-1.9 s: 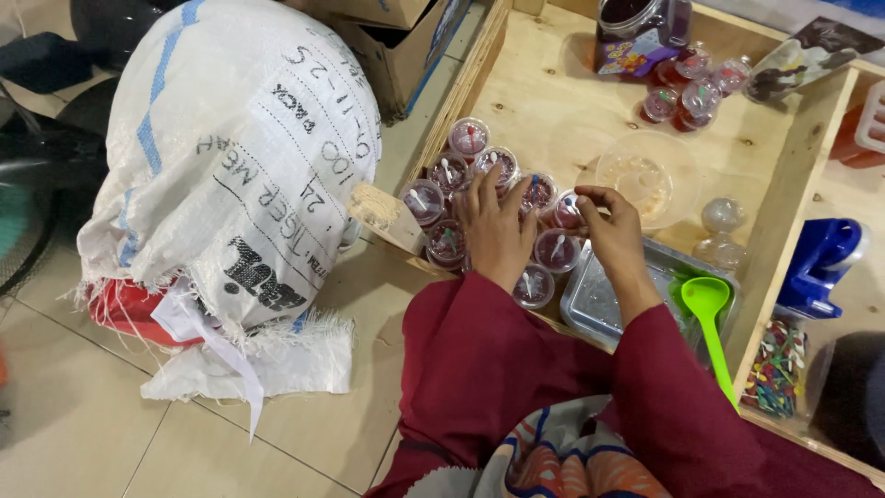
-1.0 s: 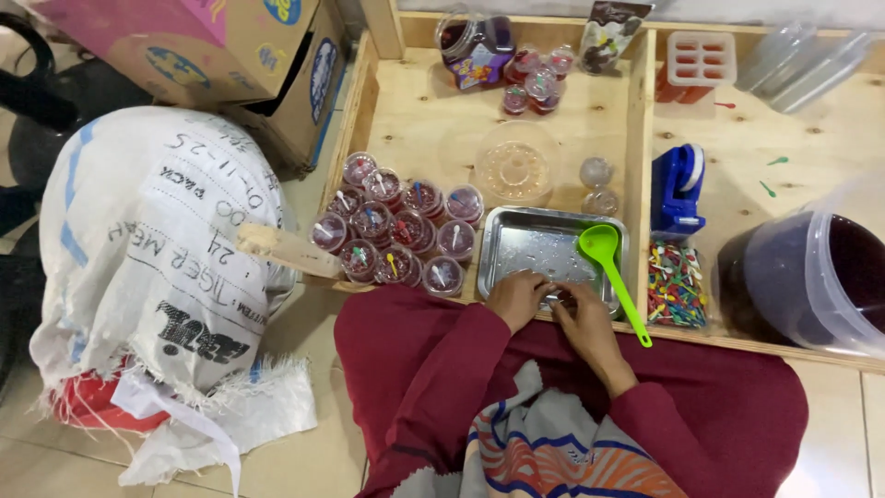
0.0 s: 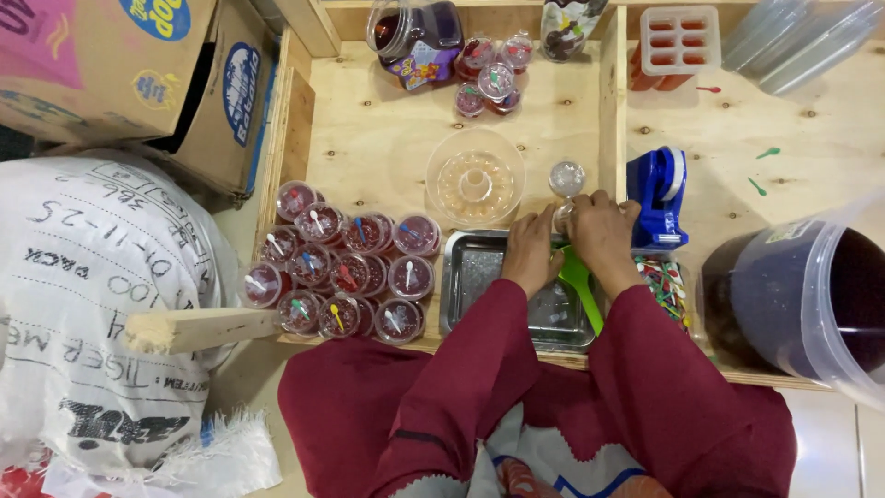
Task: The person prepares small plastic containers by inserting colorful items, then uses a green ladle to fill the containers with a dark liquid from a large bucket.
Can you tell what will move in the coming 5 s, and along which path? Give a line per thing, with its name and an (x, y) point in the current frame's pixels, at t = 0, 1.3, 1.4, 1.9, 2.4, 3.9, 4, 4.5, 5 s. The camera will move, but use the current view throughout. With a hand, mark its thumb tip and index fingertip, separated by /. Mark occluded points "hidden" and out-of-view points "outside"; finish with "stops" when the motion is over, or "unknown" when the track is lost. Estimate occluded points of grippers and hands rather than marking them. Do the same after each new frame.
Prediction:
small clear cup with hinged lid: hidden (599, 200) (605, 200) (620, 205) (609, 225) (557, 352) (554, 349) (535, 357) (521, 321)
stack of small clear lidded cups: (566, 208) (574, 189) (572, 192) (576, 204) stops
left hand: (559, 255)/(550, 205) (570, 208)/(568, 186) (564, 209)/(562, 190) (553, 224)/(555, 211) (602, 236)/(604, 226) (565, 387)/(549, 326) (561, 385)/(543, 319) (555, 378)/(546, 328) (542, 345)/(523, 294)
right hand: (575, 216)/(579, 207) (597, 208)/(602, 185) (607, 205)/(609, 182) (646, 202)/(634, 182) (618, 226)/(623, 202) (560, 371)/(570, 364) (558, 370)/(567, 363) (547, 379)/(553, 370) (598, 367)/(629, 346)

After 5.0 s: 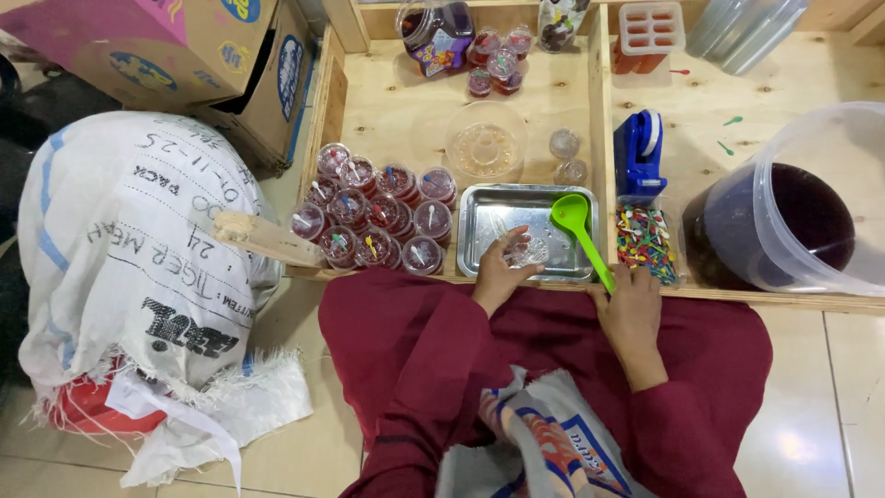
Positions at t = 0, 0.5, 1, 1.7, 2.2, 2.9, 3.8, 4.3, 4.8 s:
green plastic ladle: (582, 235) (586, 234) (592, 241) (852, 194) (833, 232) hidden (883, 200) outside outside
small clear cup with hinged lid: (523, 250) (518, 251) (514, 242) (523, 247) (551, 246) (817, 193) (820, 192) (823, 192) (810, 192)
left hand: (542, 269)/(524, 228) (539, 266)/(514, 226) (536, 265)/(517, 230) (547, 265)/(531, 234) (575, 267)/(562, 235) (837, 230)/(824, 172) (850, 230)/(809, 173) (874, 226)/(789, 169) (836, 224)/(816, 179)
right hand: (591, 291)/(616, 269) (610, 273)/(617, 253) (643, 254)/(630, 243) (876, 217)/(873, 202) (827, 232)/(820, 239) (817, 210)/(814, 207) outside outside outside

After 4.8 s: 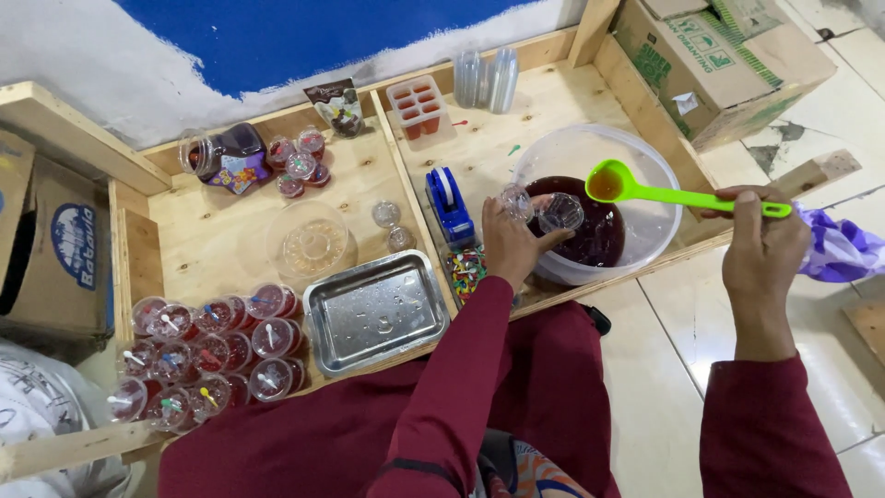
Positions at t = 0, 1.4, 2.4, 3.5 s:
green plastic ladle: (664, 194) (597, 208) (658, 193) (610, 211)
right hand: (749, 190)/(715, 192) (609, 209)/(612, 201) (755, 194)/(721, 196) (652, 262)/(644, 260)

